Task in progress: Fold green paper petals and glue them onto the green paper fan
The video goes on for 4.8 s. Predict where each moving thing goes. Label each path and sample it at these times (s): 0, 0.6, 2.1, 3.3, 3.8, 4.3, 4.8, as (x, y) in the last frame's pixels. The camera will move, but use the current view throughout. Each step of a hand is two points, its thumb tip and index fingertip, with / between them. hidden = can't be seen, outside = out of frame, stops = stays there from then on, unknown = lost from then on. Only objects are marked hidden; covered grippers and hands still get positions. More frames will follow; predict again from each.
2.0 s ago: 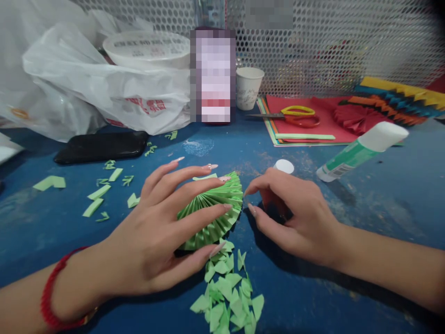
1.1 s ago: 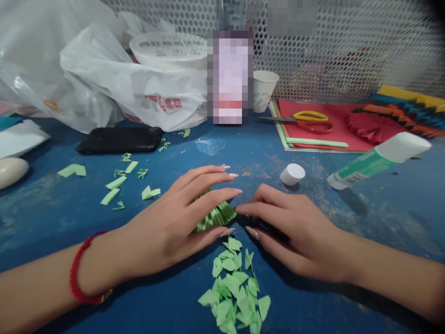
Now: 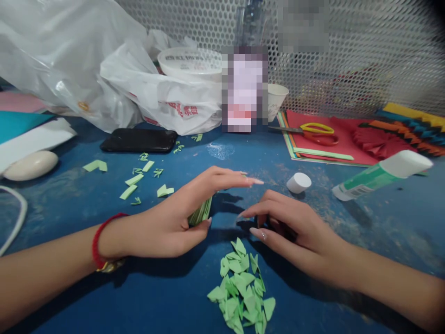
green pleated paper fan: (200, 212) (204, 194) (202, 193) (241, 198) (238, 196) (238, 200) (236, 201)
bent green paper strip: (230, 178) (230, 178) (246, 159) stops
left hand: (211, 215)/(254, 186) (208, 204)/(231, 149) (213, 204)/(243, 168) (216, 234)/(242, 235) (216, 245)/(223, 249) (217, 241)/(231, 240) (236, 235)/(255, 203)
right hand: (257, 232)/(243, 223) (257, 228)/(243, 224) (252, 220)/(251, 170) (270, 200)/(268, 187) (270, 199)/(263, 179) (270, 201)/(264, 172) (273, 202)/(269, 194)

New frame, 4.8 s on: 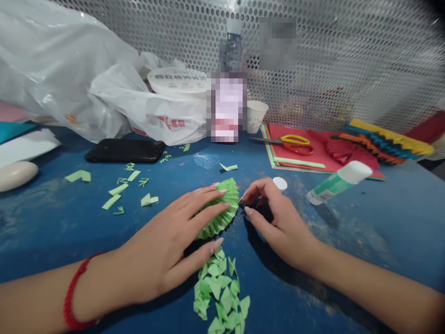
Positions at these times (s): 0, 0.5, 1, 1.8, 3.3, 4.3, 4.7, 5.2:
green pleated paper fan: (217, 209) (216, 209) (218, 211) (217, 217) (213, 211) (218, 207) (217, 207) (226, 212)
small green paper petal: hidden hidden hidden hidden (230, 251) (237, 238) (238, 237) (246, 242)
left hand: (216, 240)/(234, 210) (217, 243)/(233, 211) (217, 242)/(232, 212) (220, 234)/(228, 192) (220, 231)/(227, 198) (222, 265)/(235, 243) (218, 260)/(241, 241) (218, 270)/(249, 254)
right hand: (251, 209)/(247, 201) (253, 206)/(246, 193) (253, 214)/(241, 206) (251, 215)/(236, 202) (253, 250)/(235, 250) (255, 240)/(239, 241) (249, 238)/(240, 238) (279, 240)/(270, 235)

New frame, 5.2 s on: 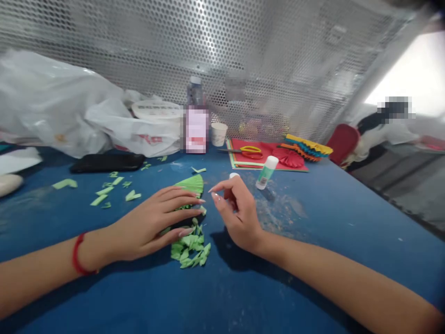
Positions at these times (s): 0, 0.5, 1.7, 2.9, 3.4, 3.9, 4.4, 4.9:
green and white glue stick: (267, 173) (267, 173) (267, 173) (231, 181) (226, 185) (226, 187) (221, 193) (216, 193)
left hand: (184, 231)/(205, 216) (187, 237)/(207, 215) (191, 236)/(214, 218) (189, 232)/(211, 212) (191, 224)/(202, 212) (190, 238)/(209, 216) (193, 237)/(207, 217) (192, 239)/(205, 217)
right hand: (215, 195)/(210, 194) (213, 199)/(208, 195) (276, 194)/(262, 174) (226, 166)/(230, 174) (220, 176)/(228, 177) (222, 182)/(229, 180) (211, 190)/(220, 187) (200, 198)/(210, 194)

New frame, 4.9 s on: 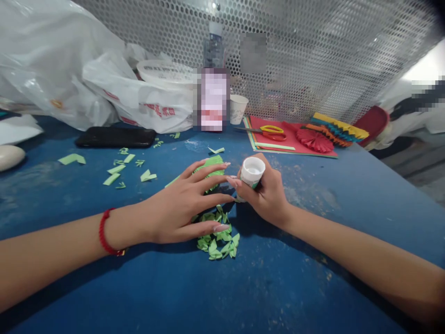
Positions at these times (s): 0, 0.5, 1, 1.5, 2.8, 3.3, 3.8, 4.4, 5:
green and white glue stick: (250, 177) (246, 183) (258, 173) (248, 181) (248, 178) (263, 174) (287, 217) (281, 223) (277, 225)
small green paper petal: (238, 200) (238, 200) (238, 200) hidden hidden (239, 195) (237, 186) (228, 189) (228, 191)
left hand: (221, 227)/(233, 203) (221, 231)/(233, 204) (219, 227)/(234, 204) (219, 226)/(237, 202) (219, 224)/(233, 202) (219, 219)/(234, 199) (222, 205)/(226, 199) (221, 197)/(225, 197) (220, 195)/(223, 198)
right hand: (230, 181)/(241, 177) (228, 192)/(240, 193) (236, 181)/(245, 181) (230, 192)/(234, 188) (229, 192)/(233, 187) (239, 181)/(247, 181) (249, 226)/(263, 196) (241, 230)/(254, 202) (235, 234)/(249, 209)

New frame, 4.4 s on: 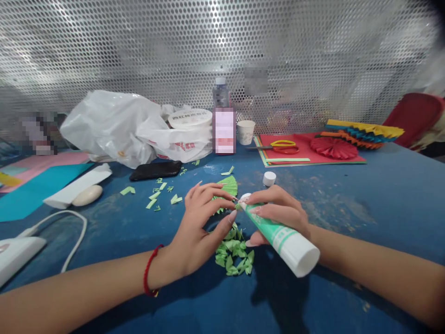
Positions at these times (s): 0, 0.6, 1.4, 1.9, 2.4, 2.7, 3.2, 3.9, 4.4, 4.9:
green pleated paper fan: (225, 192) (225, 193) (232, 183) (229, 194) (227, 183) (227, 185) (227, 183) (228, 183) (227, 183) (212, 193)
green and white glue stick: (278, 234) (272, 235) (304, 167) (261, 182) (253, 184) (252, 187) (253, 187) (256, 183) (254, 187) (274, 173)
small green paper petal: (238, 206) (238, 208) (254, 204) (252, 206) hidden hidden hidden (252, 207) stops
left hand: (233, 213)/(237, 213) (232, 211)/(235, 214) (247, 205)/(251, 212) (239, 209)/(243, 208) (241, 214)/(245, 210) (240, 212)/(243, 212) (238, 211)/(245, 214) (239, 211)/(247, 214) (238, 211)/(245, 215) (247, 209)/(243, 214)
right hand: (246, 242)/(253, 216) (243, 246)/(251, 222) (291, 161)/(289, 164) (248, 188)/(253, 185) (244, 191)/(253, 189) (244, 193)/(256, 194) (245, 194)/(256, 196) (247, 189)/(255, 187) (245, 194)/(252, 191) (263, 172)/(265, 179)

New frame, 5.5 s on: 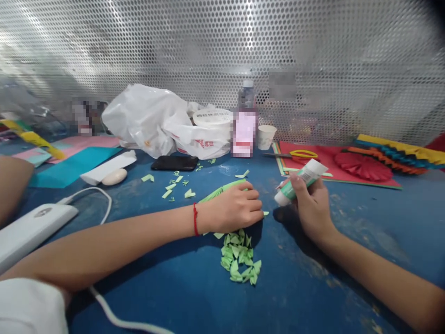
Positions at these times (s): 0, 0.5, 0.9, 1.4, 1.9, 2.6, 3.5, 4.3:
green pleated paper fan: (224, 190) (240, 185) (233, 190) (223, 197) stops
green and white glue stick: (300, 182) (307, 179) (310, 179) (308, 165) stops
small green paper petal: (266, 213) (265, 212) (263, 203) (251, 181) (251, 182) (249, 199) (251, 196) (245, 200)
left hand: (261, 212)/(254, 215) (258, 206)/(248, 212) (259, 200)/(254, 203) (246, 182)/(244, 183) (246, 182)/(243, 184) (246, 198)/(246, 199) (239, 183)/(246, 178) (238, 185)/(244, 187)
right hand: (290, 171)/(290, 180) (293, 174)/(294, 175) (298, 176)/(296, 161) (305, 178)/(294, 173) (288, 181)/(281, 175) (257, 204)/(253, 196) (260, 196)/(257, 199) (248, 198)/(245, 202)

